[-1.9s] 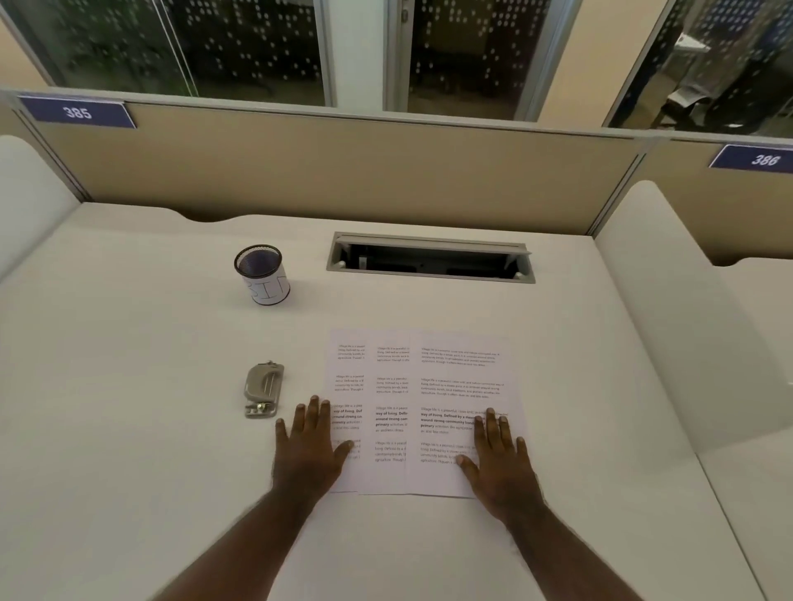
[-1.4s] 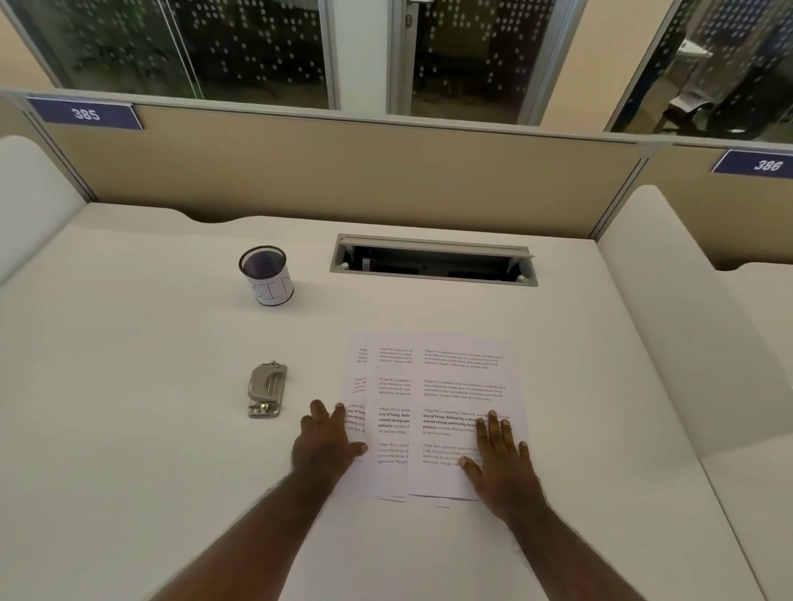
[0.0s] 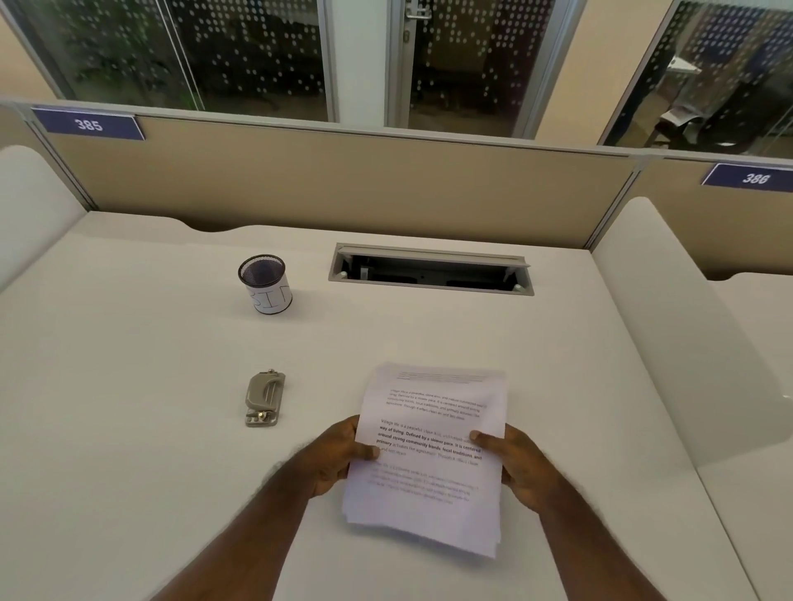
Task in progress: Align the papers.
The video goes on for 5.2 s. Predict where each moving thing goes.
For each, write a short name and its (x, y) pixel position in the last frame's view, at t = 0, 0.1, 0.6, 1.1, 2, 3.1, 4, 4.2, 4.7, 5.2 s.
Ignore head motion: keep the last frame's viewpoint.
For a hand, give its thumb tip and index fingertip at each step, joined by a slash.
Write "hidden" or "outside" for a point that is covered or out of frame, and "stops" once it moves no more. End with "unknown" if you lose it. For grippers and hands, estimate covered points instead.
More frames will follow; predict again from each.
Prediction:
stack of printed papers: (429, 452) (430, 433) (434, 371) (437, 383) (430, 382) (414, 371) (436, 367) (433, 374) (401, 327) (427, 369)
left hand: (383, 456)/(390, 430) (383, 433)/(388, 414) (400, 365)/(399, 342) (404, 371)/(403, 351) (346, 352)/(350, 342) (361, 379)/(358, 367) (389, 364)/(395, 352) (385, 374)/(394, 363) (374, 362)/(373, 347) (334, 361)/(343, 349)
right hand: (471, 436)/(465, 422) (472, 423)/(465, 409) (464, 389)/(460, 378) (463, 392)/(466, 375) (489, 408)/(487, 391) (487, 404)/(505, 397) (474, 386)/(468, 375) (474, 387)/(468, 378) (483, 397)/(495, 391) (506, 403)/(498, 394)

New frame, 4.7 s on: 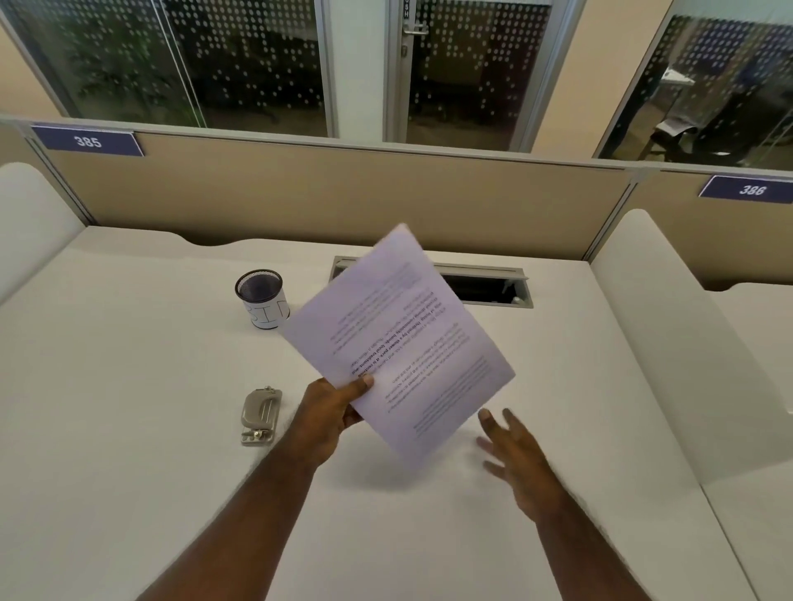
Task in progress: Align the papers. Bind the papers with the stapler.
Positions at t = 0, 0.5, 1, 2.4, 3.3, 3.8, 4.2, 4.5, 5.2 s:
stack of printed papers: (399, 344) (426, 387) (419, 424) (412, 425) (412, 427) stops
metal stapler / hole punch: (260, 415) (260, 415) (260, 415) (263, 412) (339, 405) (354, 410) (352, 412) (353, 412) (341, 409)
left hand: (371, 381)/(371, 364) (330, 379)/(340, 366) (339, 418)/(341, 412) (254, 396)/(249, 395) (334, 406)/(329, 415) (356, 412)/(350, 416) (356, 416)/(351, 414) (355, 416)/(350, 414) (340, 411)/(332, 416)
right hand: (483, 415)/(495, 408) (506, 421)/(498, 411) (494, 436)/(490, 435) (459, 439)/(452, 432) (457, 443)/(449, 437) stops

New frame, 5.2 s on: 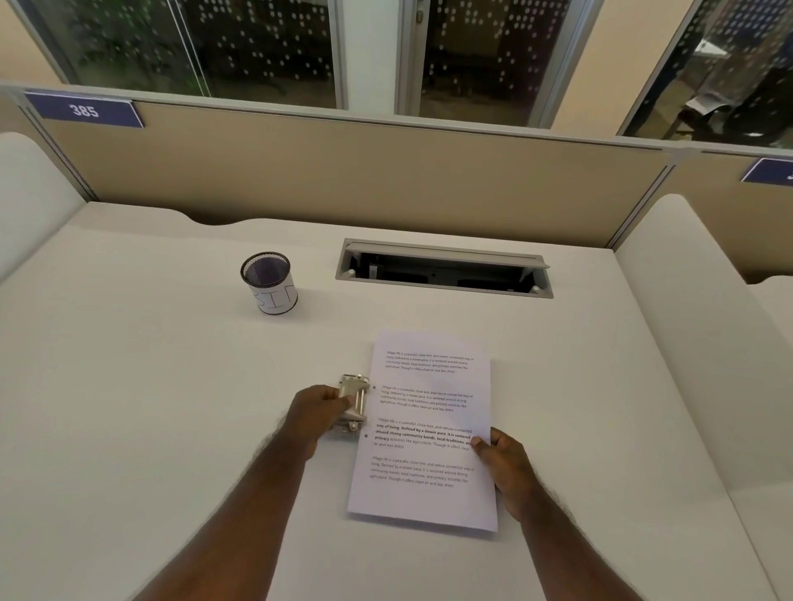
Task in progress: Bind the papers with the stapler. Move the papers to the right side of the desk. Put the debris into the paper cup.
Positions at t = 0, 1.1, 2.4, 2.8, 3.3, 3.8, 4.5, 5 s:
stack of printed papers: (426, 429) (446, 429) (533, 383) (543, 380) (531, 370) stops
metal stapler / hole punch: (352, 403) (275, 401) stops
left hand: (350, 404)/(343, 409) (339, 407)/(344, 391) (479, 373)/(488, 369) (488, 366)/(492, 363) (425, 353)/(435, 348) (330, 395)/(342, 390) (357, 433)/(352, 428) (351, 432)/(346, 441)
right hand: (473, 441)/(465, 435) (496, 453)/(483, 440) (588, 402)/(586, 390) (592, 396)/(592, 386) (550, 382)/(550, 363) (406, 398)/(398, 381) (378, 394)/(377, 394) (375, 384)/(376, 389)

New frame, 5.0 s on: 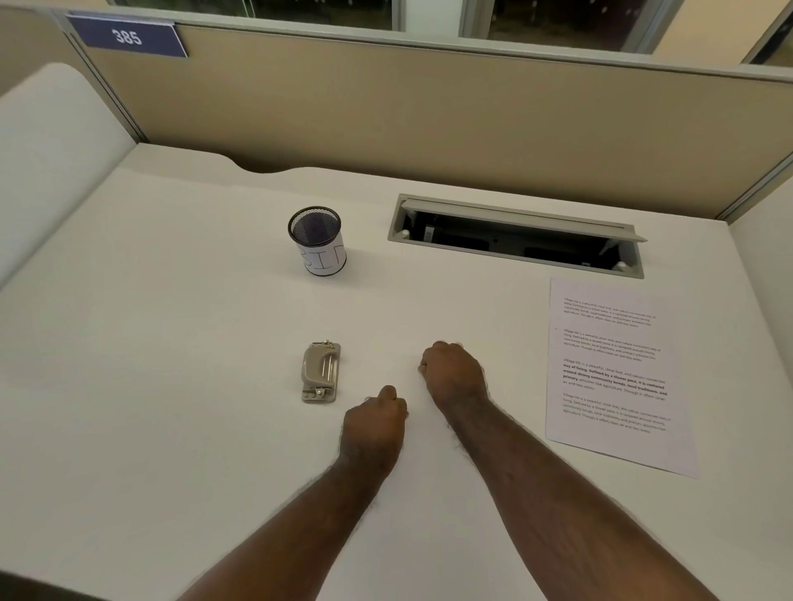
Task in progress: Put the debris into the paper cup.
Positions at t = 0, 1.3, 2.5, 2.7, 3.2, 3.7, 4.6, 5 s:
left hand: (399, 413)/(393, 420) (302, 223)/(305, 231) (289, 233)/(300, 223) (291, 302)/(288, 276) (290, 374)/(280, 347) stops
right hand: (427, 362)/(427, 367) (347, 222)/(349, 237) (354, 227)/(347, 226) (403, 301)/(396, 297) (402, 413)/(405, 405) (414, 415)/(402, 421) (412, 340)/(410, 353) (323, 220)/(328, 236)

